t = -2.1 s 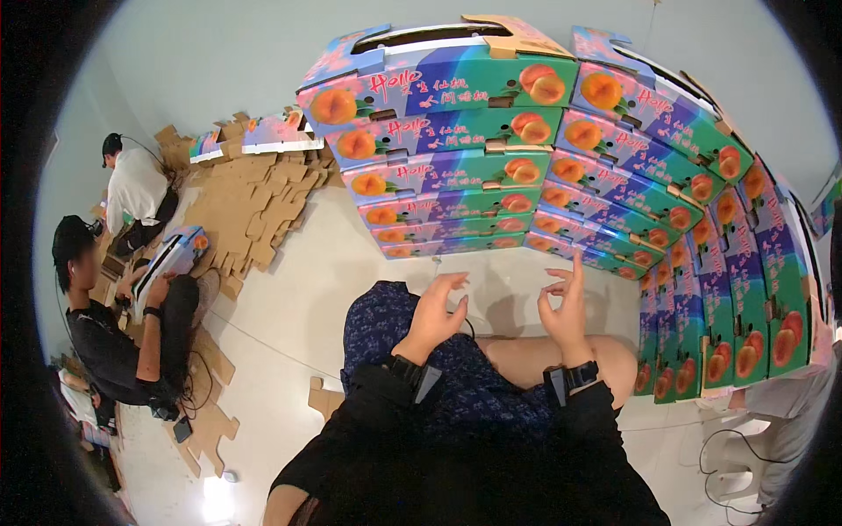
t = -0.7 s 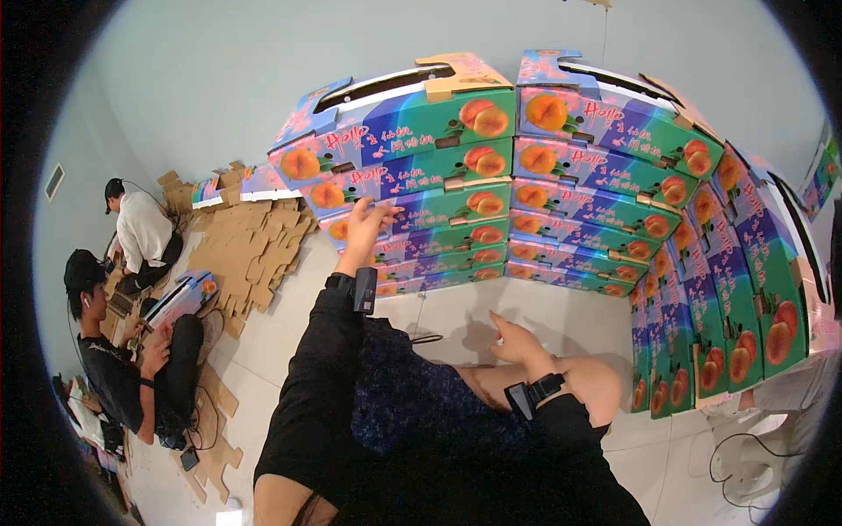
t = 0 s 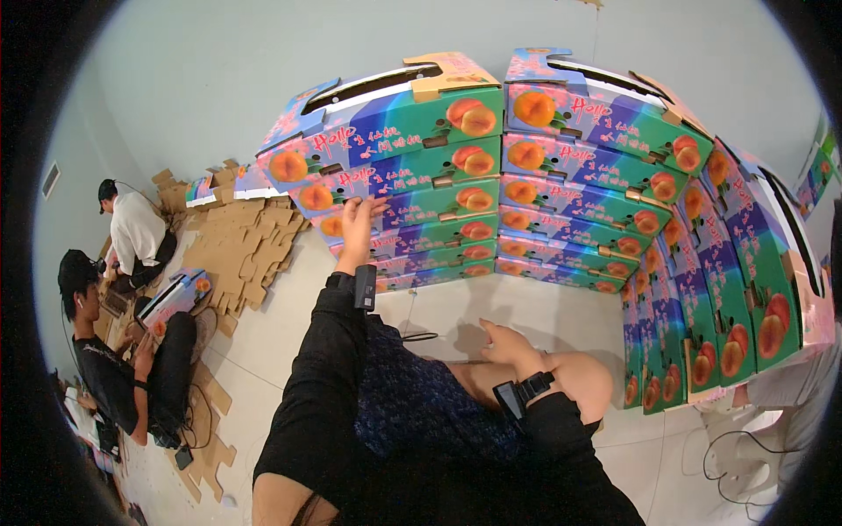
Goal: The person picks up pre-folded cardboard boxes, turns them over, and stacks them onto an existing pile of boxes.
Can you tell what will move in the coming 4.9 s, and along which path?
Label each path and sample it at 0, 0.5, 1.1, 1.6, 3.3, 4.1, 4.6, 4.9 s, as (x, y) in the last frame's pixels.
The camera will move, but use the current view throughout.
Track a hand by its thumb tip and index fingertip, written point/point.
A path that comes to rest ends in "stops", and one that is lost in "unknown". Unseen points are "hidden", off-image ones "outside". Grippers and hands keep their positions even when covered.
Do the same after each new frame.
peach-print cardboard box: (608, 110) (608, 110) (608, 110) (608, 110) (604, 111) (596, 110) (680, 105) (770, 175)
left hand: (370, 198)/(367, 198) (370, 195)/(365, 193) (446, 294)/(442, 279) (451, 338)/(446, 327) (460, 336)/(455, 327) (466, 337)/(463, 326) stops
right hand: (482, 352)/(481, 319) (479, 358)/(480, 338) (482, 361)/(482, 340) (533, 275)/(541, 260) (679, 171)/(705, 125) (669, 157)/(668, 110) (766, 174)/(763, 113) (810, 274)/(833, 229)

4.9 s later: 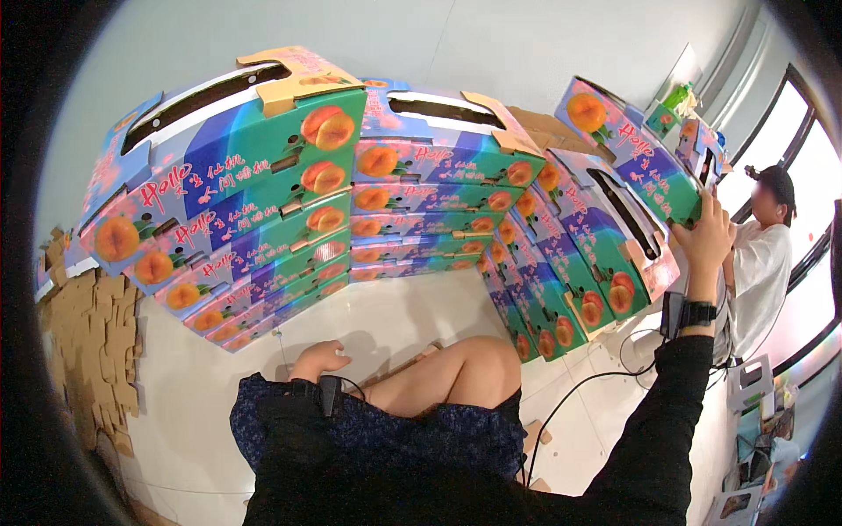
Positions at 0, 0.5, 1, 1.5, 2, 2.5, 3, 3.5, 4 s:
peach-print cardboard box: (634, 151) (635, 203) (632, 203) (625, 208) (635, 214) (629, 212) stops
right hand: (680, 224)/(703, 191) (644, 253)/(672, 230) (649, 259)/(677, 230) (629, 206)/(652, 175) (577, 176)/(613, 155) (431, 298)/(432, 254) (366, 389)/(363, 370) (366, 387)/(363, 378) (356, 393)/(350, 367)

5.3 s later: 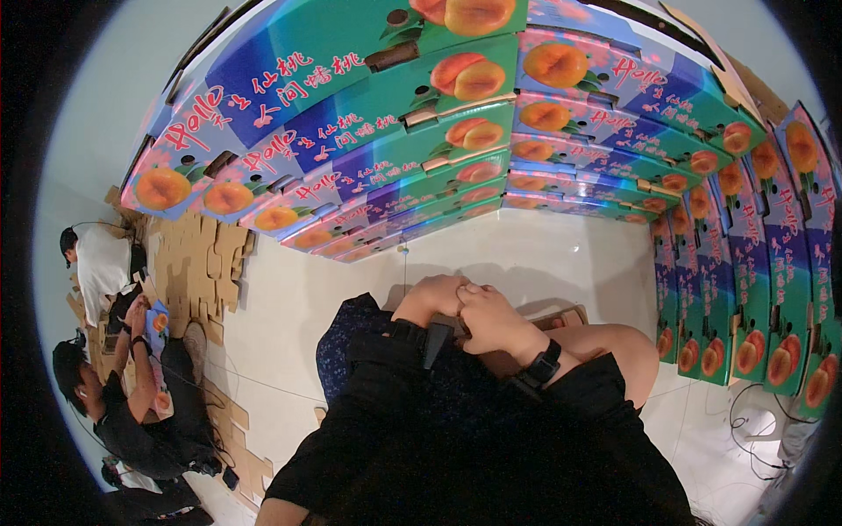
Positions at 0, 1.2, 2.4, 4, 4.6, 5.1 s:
peach-print cardboard box: (296, 72) (296, 72) (287, 53) (646, 6) (661, 16) hidden
left hand: (462, 315)/(468, 294) (487, 285)/(479, 283) (455, 239)/(470, 256) (455, 232)/(465, 254) stops
right hand: (465, 338)/(469, 323) (466, 303)/(467, 286) (475, 36)/outside (765, 115)/(771, 48) unknown

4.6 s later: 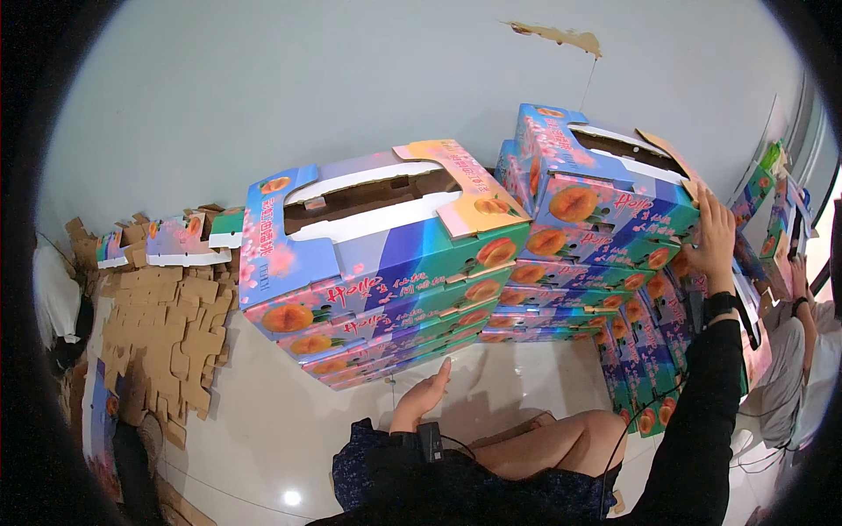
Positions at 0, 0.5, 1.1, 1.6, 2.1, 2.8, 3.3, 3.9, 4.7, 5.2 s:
peach-print cardboard box: (608, 181) (736, 206) (739, 281) (743, 285) (741, 296) stops
left hand: (446, 362)/(447, 382) (449, 363)/(445, 382) (452, 394)/(433, 394) (446, 396)/(430, 394) (446, 400)/(428, 398) (461, 420)/(442, 411) (463, 407)/(444, 400) (468, 408)/(450, 397) (457, 399)/(439, 390) (440, 388)/(418, 382)
right hand: (698, 239)/(704, 186) (774, 300)/(803, 257) (757, 350)/(783, 313) (753, 356)/(779, 322) (728, 374)/(766, 327) (471, 456)/(485, 444) (466, 451)/(482, 455) (469, 456)/(486, 457) (469, 450)/(484, 443) (468, 447)/(463, 440)

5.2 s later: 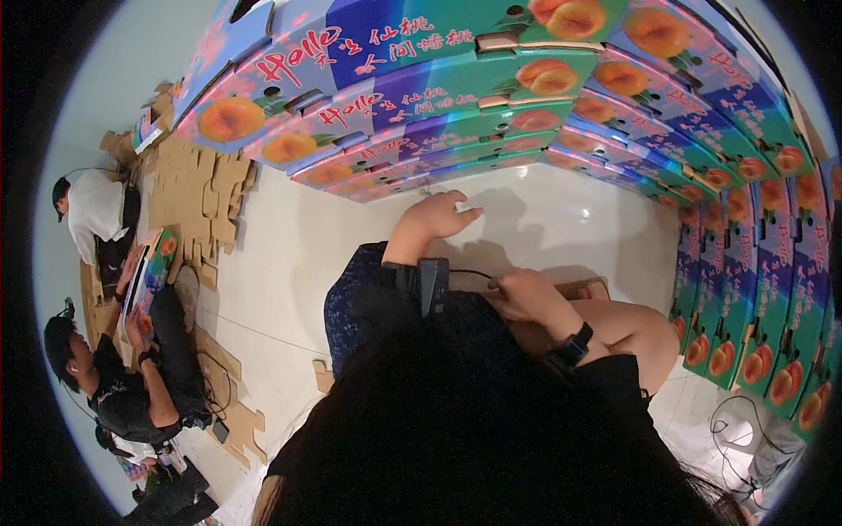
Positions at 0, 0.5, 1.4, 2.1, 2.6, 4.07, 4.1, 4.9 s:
left hand: (481, 213)/(459, 201) (497, 224)/(494, 210) (550, 383)/(551, 385) (542, 401)/(521, 398) (529, 363)/(511, 360) (554, 362)/(561, 361) (556, 365)/(562, 363) (541, 363)/(534, 355)
right hand: (499, 298)/(496, 287) (511, 262)/(508, 255) (600, 192)/(598, 191) (616, 226)/(616, 223) (608, 224)/(606, 221) (534, 252)/(529, 247) (536, 253)/(532, 248) (657, 242)/(660, 247)

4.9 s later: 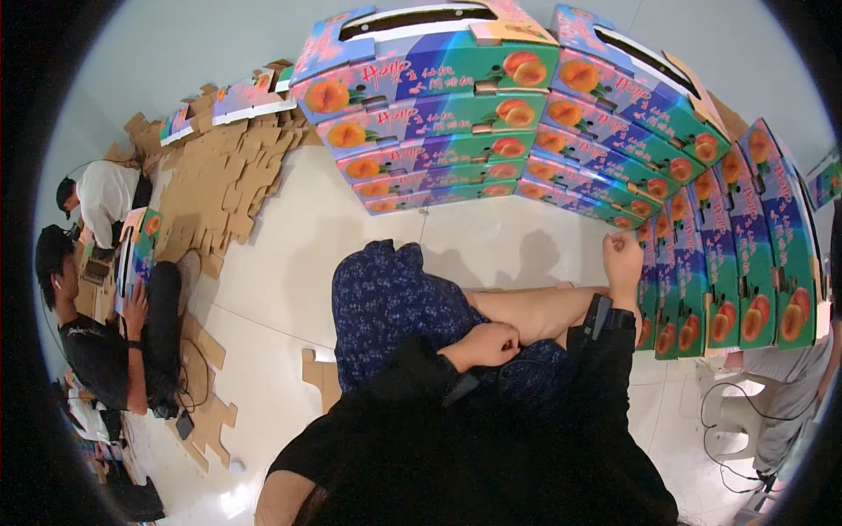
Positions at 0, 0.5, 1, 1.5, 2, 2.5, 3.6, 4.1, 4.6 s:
peach-print cardboard box: (137, 259) (137, 259) (137, 259) (239, 313) (249, 302) (258, 303) (534, 220) (627, 236) (699, 64)
left hand: (519, 350)/(513, 345) (507, 308)/(509, 308) (363, 80)/(336, 53) (282, 247)/(253, 240) (285, 312)/(252, 295) (288, 305)/(260, 303) (479, 337)/(476, 270) (564, 342)/(572, 259) (358, 246)/(332, 221)
right hand: (609, 238)/(613, 244) (622, 225)/(627, 234) (590, 223)/(597, 213) (583, 235)/(585, 229) (577, 250)/(577, 245) (578, 261)/(578, 256) (509, 371)/(519, 324) (614, 329)/(631, 304) (766, 183)/(727, 155)

